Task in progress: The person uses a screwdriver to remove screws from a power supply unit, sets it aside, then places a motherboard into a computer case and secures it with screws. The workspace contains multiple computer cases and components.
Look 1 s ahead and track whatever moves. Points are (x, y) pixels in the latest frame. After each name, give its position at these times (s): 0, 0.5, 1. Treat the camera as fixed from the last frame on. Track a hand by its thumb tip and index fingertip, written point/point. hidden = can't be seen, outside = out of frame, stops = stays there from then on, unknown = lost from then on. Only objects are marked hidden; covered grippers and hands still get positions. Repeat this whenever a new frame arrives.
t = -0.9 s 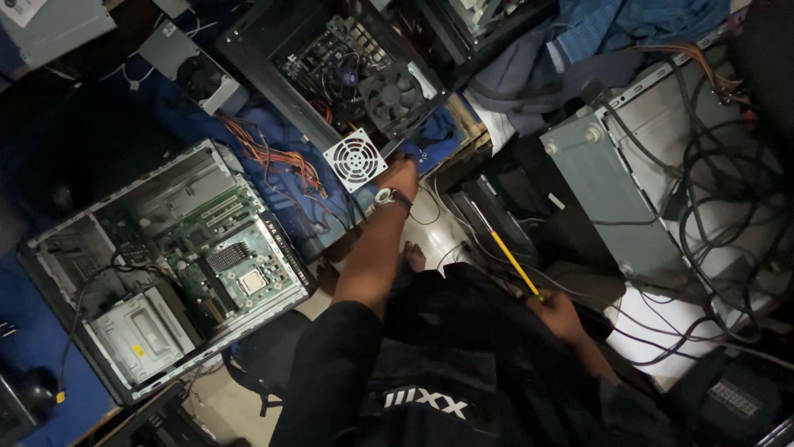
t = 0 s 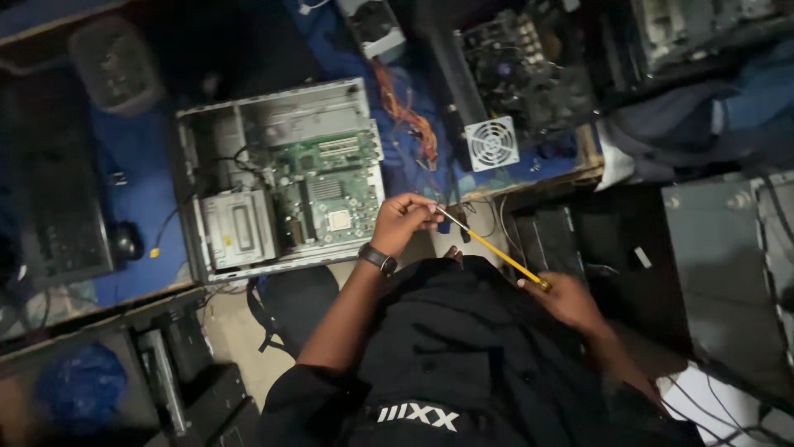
long yellow screwdriver: (496, 251) (460, 242) (440, 236)
small metal screw: (435, 207) (373, 216) (351, 221)
left hand: (427, 207)/(432, 204) (368, 211)/(373, 212) (345, 215)/(349, 216)
right hand: (523, 285)/(538, 295) (508, 268)/(514, 252) (490, 257)/(484, 240)

